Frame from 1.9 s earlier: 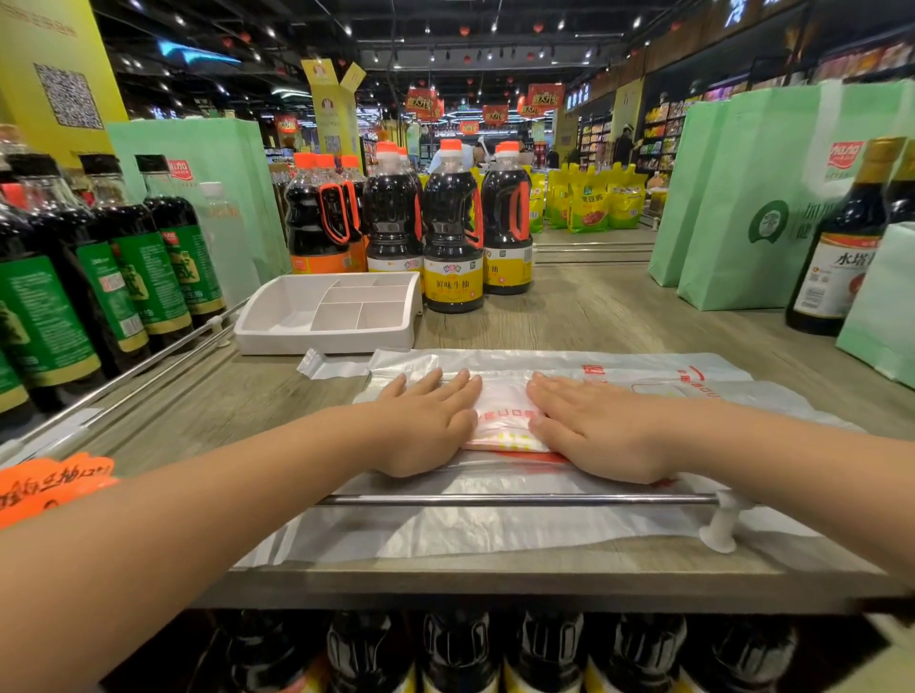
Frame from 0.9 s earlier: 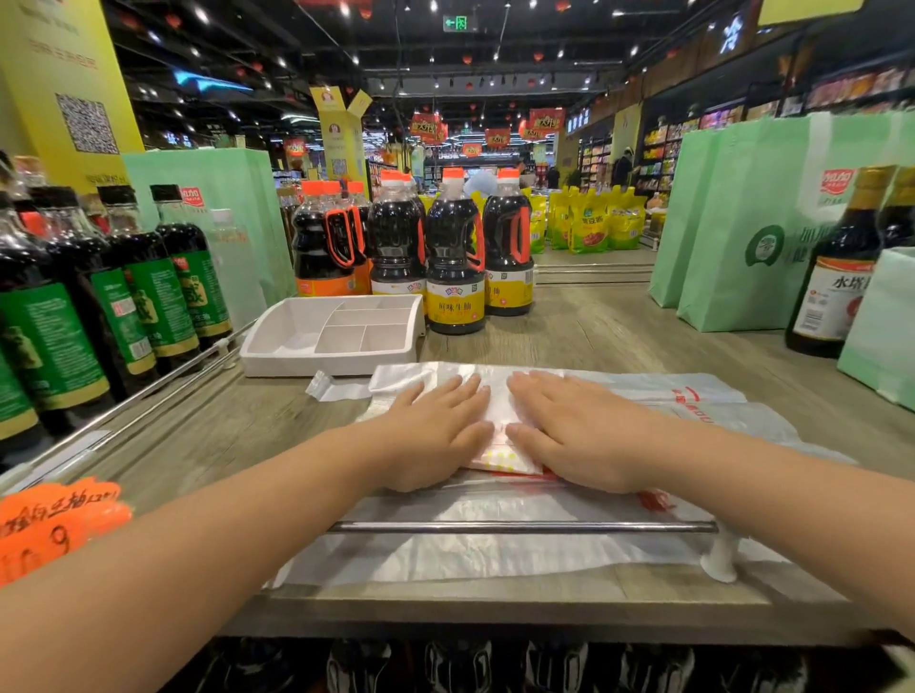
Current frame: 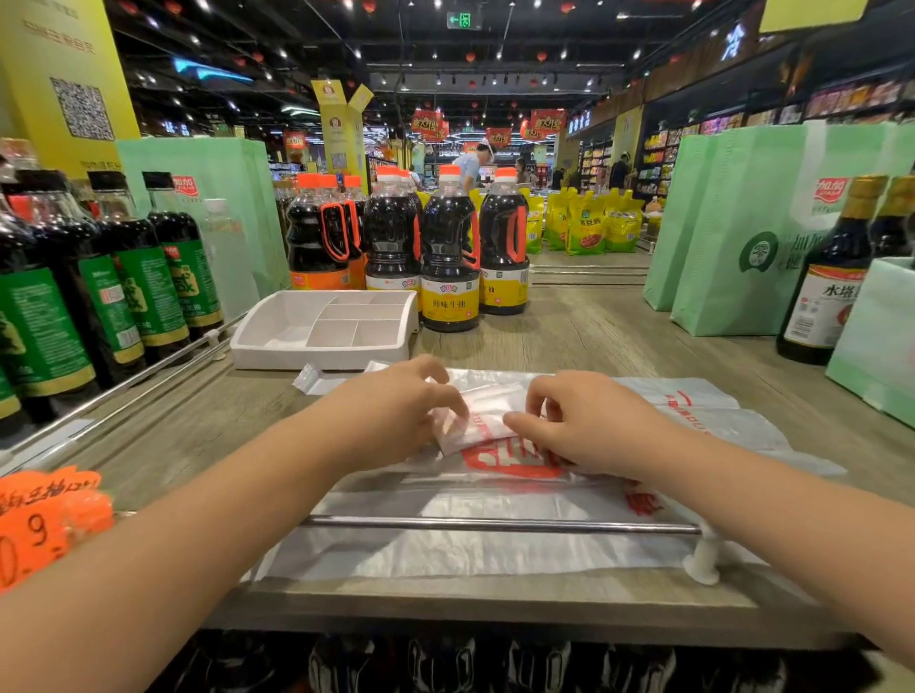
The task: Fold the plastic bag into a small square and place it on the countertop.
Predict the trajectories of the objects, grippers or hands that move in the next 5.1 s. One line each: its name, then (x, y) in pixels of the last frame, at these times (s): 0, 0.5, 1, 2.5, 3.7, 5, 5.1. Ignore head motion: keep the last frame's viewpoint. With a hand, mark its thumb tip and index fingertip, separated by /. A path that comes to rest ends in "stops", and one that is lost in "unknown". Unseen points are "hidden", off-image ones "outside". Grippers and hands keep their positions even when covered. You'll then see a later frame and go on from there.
folded white plastic bag with red print: (483, 419) (479, 402) (476, 316) (455, 343) stops
white plastic bag with red logo: (522, 470) (522, 470) (522, 470) (504, 441) (502, 421) (507, 412) (506, 412)
left hand: (447, 427)/(474, 414) (456, 416)/(430, 375) (441, 319)/(450, 307) (404, 473)/(410, 409) (426, 509)/(467, 450) (404, 450)/(430, 451) (383, 442)/(406, 441)
right hand: (503, 416)/(534, 423) (491, 406)/(528, 384) (483, 318)/(499, 324) (620, 461)/(601, 422) (607, 517)/(563, 460) (618, 446)/(625, 451) (630, 448)/(623, 440)

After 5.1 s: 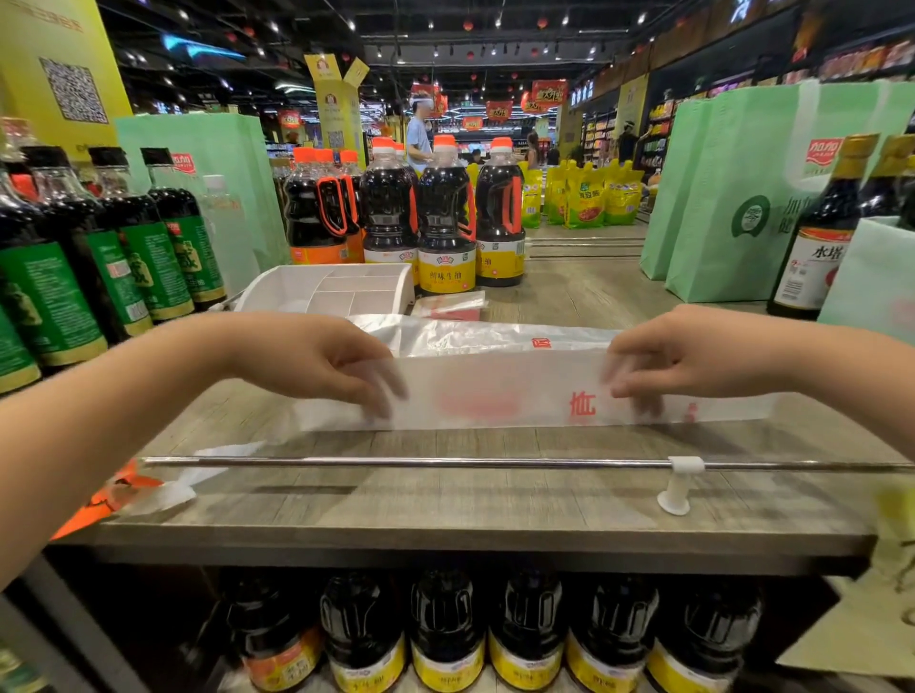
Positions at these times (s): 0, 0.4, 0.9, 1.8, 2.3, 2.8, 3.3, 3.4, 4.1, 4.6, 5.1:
white plastic bag with red logo: (500, 376) (498, 382) (506, 377) (504, 371) (496, 398) (494, 394) (496, 391) (497, 391) (493, 386) (490, 390) (481, 390)
left hand: (381, 396)/(403, 397) (300, 401)/(323, 381) (479, 447)/(500, 397) (430, 412)/(458, 386) (406, 394)/(414, 394) (421, 406)/(442, 376) (438, 433)/(466, 388) (426, 427)/(453, 385) (401, 395)/(417, 389) (417, 386)/(430, 365) (414, 392)/(428, 366)
right hand: (614, 399)/(607, 393) (623, 410)/(599, 352) (554, 430)/(523, 394) (562, 426)/(544, 392) (589, 401)/(586, 392) (578, 411)/(556, 364) (562, 430)/(544, 384) (578, 429)/(561, 383) (589, 395)/(595, 405) (574, 385)/(556, 358) (554, 405)/(525, 383)

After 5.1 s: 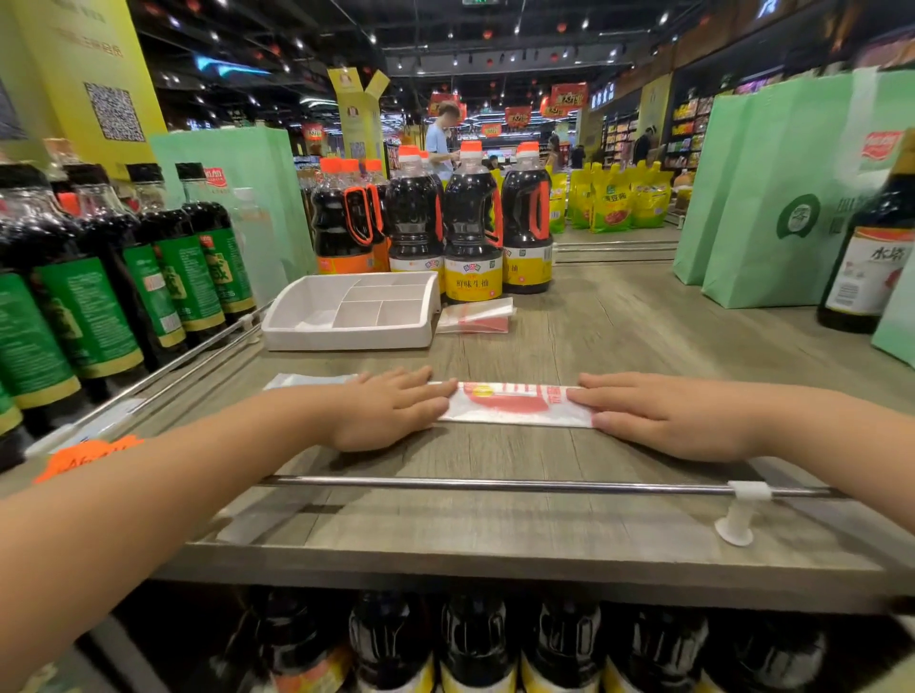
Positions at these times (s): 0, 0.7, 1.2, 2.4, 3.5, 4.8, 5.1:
white plastic bag with red logo: (515, 403) (519, 384) (529, 370) (567, 398) (554, 377) (543, 382) (540, 379)
left hand: (445, 405)/(458, 378) (441, 373)/(420, 356) (479, 417)/(493, 398) (544, 443)/(557, 389) (544, 418)/(544, 410) (527, 436)/(530, 406) (527, 440)/(525, 411)
right hand: (595, 420)/(561, 396) (551, 403)/(538, 364) (552, 361)/(535, 355) (587, 476)/(570, 422) (573, 420)/(588, 436) (573, 395)/(558, 383) (563, 421)/(547, 393)

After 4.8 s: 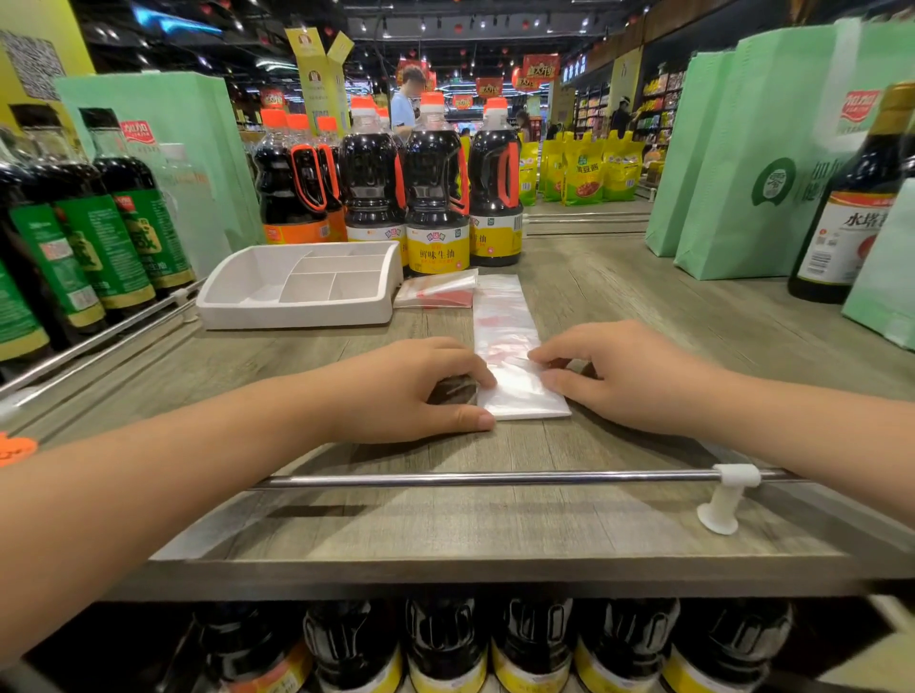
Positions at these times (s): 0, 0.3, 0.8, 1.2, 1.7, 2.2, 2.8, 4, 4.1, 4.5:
white plastic bag with red logo: (510, 357) (507, 355) (514, 345) (519, 353) (523, 351) (531, 358) (534, 364) (507, 364) (505, 363) (516, 364)
left hand: (492, 418)/(496, 384) (492, 422)/(491, 390) (482, 397)/(508, 370) (483, 411)/(509, 390) (493, 394)/(504, 401) (501, 357)/(483, 390) (514, 379)/(486, 373) (465, 394)/(494, 381) (465, 393)/(494, 381) (480, 401)/(503, 396)
right hand: (543, 372)/(527, 359) (532, 400)/(515, 370) (525, 417)/(515, 377) (565, 401)/(544, 410) (559, 399)/(536, 401) (545, 368)/(564, 388) (546, 390)/(571, 367) (559, 413)/(504, 396) (554, 417)/(508, 404) (558, 407)/(537, 406)

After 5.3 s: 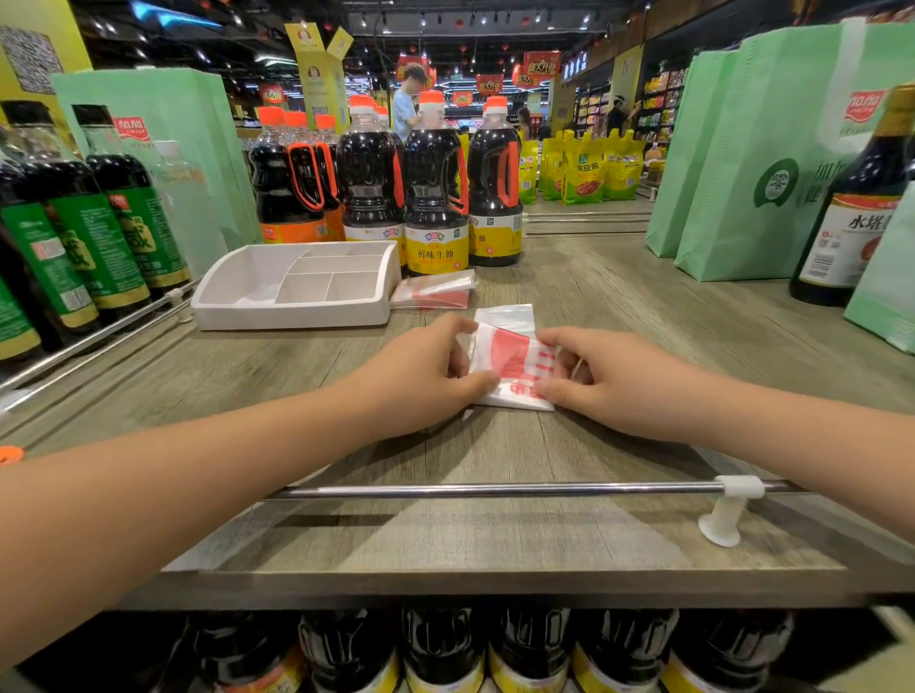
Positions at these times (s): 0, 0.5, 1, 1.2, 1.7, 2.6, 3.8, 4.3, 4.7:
left hand: (498, 372)/(485, 321) (505, 400)/(486, 357) (486, 413)/(479, 370) (484, 419)/(478, 376) (470, 416)/(502, 380) (497, 354)/(465, 386) (500, 405)/(486, 354) (489, 367)/(495, 365) (499, 350)/(493, 366)
right hand: (534, 384)/(530, 332) (519, 404)/(510, 360) (530, 404)/(511, 365) (533, 411)/(513, 370) (550, 418)/(519, 377) (537, 376)/(546, 335) (529, 405)/(519, 369) (537, 360)/(529, 372) (528, 371)/(541, 334)

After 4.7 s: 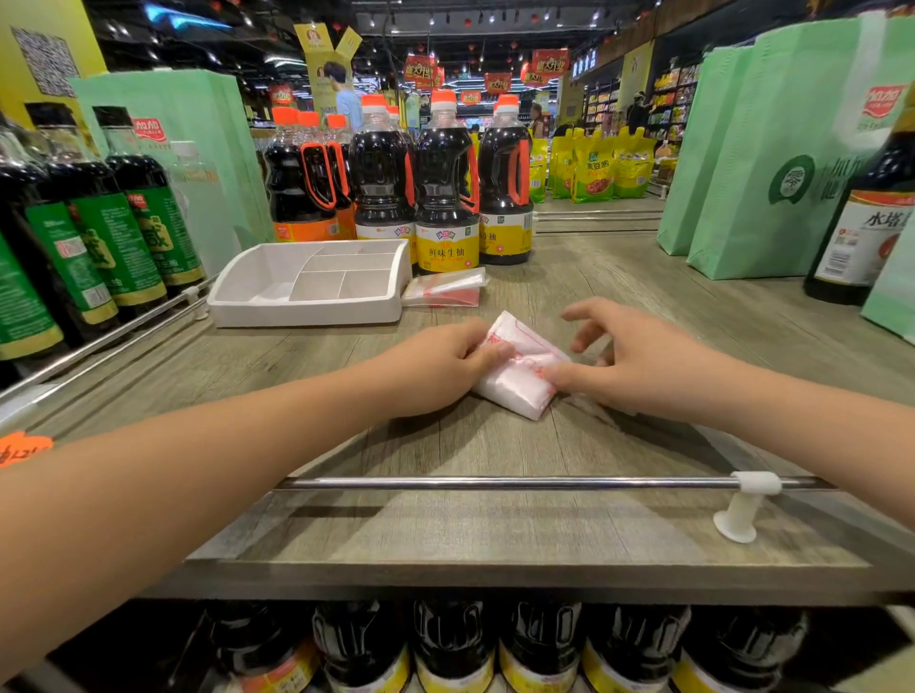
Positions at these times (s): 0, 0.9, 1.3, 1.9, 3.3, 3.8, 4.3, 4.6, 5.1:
white plastic bag with red logo: (519, 366) (516, 389) (515, 398) (519, 395) (520, 392) (516, 388) (519, 377) (507, 377) (519, 380)
left hand: (512, 347)/(505, 363) (513, 387)/(507, 345) (497, 402)/(500, 356) (507, 386)/(509, 343) (493, 388)/(506, 345) (500, 400)/(506, 350) (502, 379)/(499, 362) (500, 389)/(486, 340) (487, 371)/(482, 365)
right hand: (541, 368)/(553, 331) (528, 394)/(514, 345) (543, 412)/(527, 361) (536, 398)/(527, 353) (537, 391)/(526, 354) (541, 403)/(523, 360) (523, 386)/(507, 349) (522, 402)/(511, 349) (534, 392)/(540, 374)

